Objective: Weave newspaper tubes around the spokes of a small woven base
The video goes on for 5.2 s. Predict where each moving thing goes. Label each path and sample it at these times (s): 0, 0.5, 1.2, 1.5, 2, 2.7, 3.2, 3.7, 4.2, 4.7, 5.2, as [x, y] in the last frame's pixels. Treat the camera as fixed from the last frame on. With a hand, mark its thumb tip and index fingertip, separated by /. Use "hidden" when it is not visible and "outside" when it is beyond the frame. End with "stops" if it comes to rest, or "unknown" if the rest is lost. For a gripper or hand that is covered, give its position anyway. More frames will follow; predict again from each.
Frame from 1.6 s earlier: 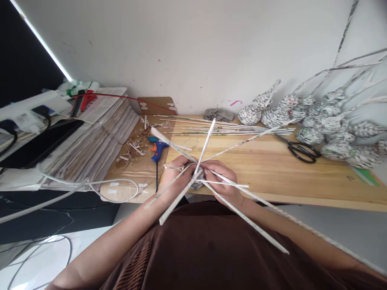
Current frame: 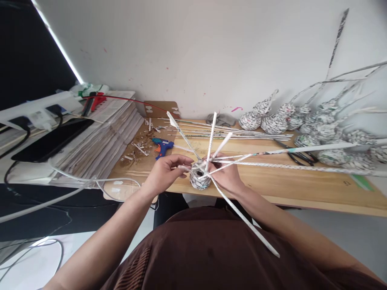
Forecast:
left hand: [191, 167]/[192, 163] [195, 171]/[194, 164] [195, 166]/[198, 168] [196, 166]/[198, 168] [195, 165]/[197, 167] [195, 166]/[197, 167] [195, 167]/[196, 167] [198, 168]/[198, 168] [197, 170]/[201, 167] stops
right hand: [205, 162]/[206, 161] [203, 164]/[202, 163] [206, 169]/[208, 173] [205, 168]/[204, 172] [202, 168]/[204, 173] [202, 168]/[199, 170] [205, 167]/[202, 164] [205, 160]/[208, 162] [203, 167]/[205, 166] [206, 168]/[205, 170] [206, 170]/[205, 170]

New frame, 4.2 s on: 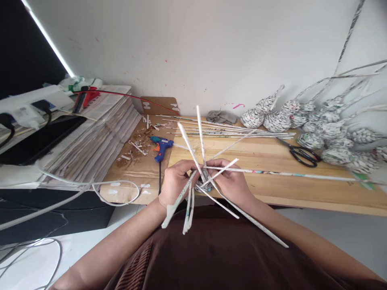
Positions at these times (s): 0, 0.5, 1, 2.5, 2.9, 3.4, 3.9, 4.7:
right hand: [206, 168]/[208, 166] [208, 169]/[208, 171] [208, 171]/[207, 171] [206, 177]/[209, 172] [208, 175]/[207, 172] [209, 174]/[206, 173] stops

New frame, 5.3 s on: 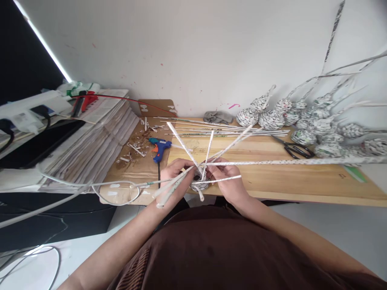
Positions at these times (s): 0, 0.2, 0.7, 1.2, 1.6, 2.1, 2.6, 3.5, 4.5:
left hand: [193, 167]/[196, 168] [193, 167]/[195, 167] [194, 169]/[197, 171] [193, 170]/[198, 167] [198, 170]/[200, 166] [197, 169]/[200, 168] [195, 169]/[200, 168] [195, 167]/[198, 170] [187, 173]/[191, 166]
right hand: [206, 165]/[205, 165] [205, 170]/[205, 163] [203, 170]/[201, 169] [205, 171]/[202, 171] [206, 171]/[203, 171] [206, 172]/[202, 171] [206, 173]/[199, 172] [202, 170]/[202, 168] [205, 166]/[206, 169]

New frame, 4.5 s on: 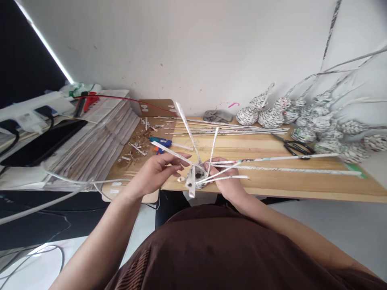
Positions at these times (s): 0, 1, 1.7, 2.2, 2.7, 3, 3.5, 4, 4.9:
left hand: [186, 170]/[191, 164] [197, 176]/[193, 173] [194, 168]/[194, 169] [194, 168]/[197, 168] [195, 168]/[195, 171] [196, 170]/[196, 170] [193, 170]/[192, 170] [189, 170]/[192, 170] [193, 167]/[193, 170]
right hand: [204, 164]/[206, 167] [200, 168]/[201, 169] [200, 168]/[202, 171] [203, 170]/[203, 173] [202, 170]/[205, 174] [201, 169]/[206, 172] [202, 176]/[199, 173] [208, 182]/[202, 175] [204, 170]/[199, 170]

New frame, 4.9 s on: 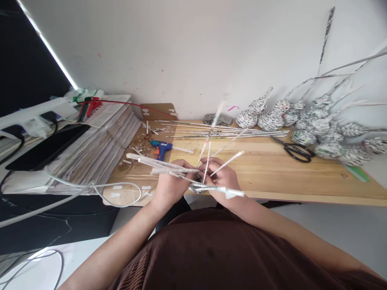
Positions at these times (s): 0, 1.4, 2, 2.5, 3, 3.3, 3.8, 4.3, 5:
left hand: [194, 171]/[193, 173] [197, 170]/[197, 171] [196, 171]/[198, 171] [196, 173]/[202, 172] [200, 174]/[200, 170] [200, 170]/[201, 171] [195, 169]/[195, 171] [190, 168]/[192, 167] [194, 171]/[195, 166]
right hand: [204, 174]/[200, 173] [206, 170]/[207, 165] [210, 163]/[210, 164] [205, 171]/[206, 171] [202, 174]/[206, 173] [202, 175]/[203, 174] [205, 171]/[212, 174] [209, 176]/[202, 173] [197, 169]/[203, 171]

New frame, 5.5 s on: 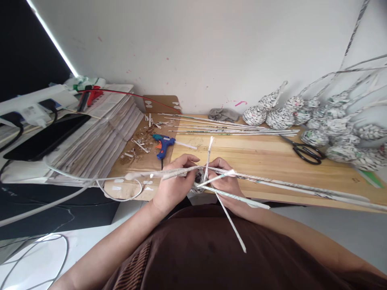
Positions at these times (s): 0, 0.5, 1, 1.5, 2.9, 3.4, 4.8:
left hand: [194, 169]/[198, 162] [198, 171]/[200, 170] [199, 169]/[202, 170] [198, 170]/[199, 172] [194, 168]/[198, 171] [197, 167]/[200, 166] [198, 173]/[204, 173]

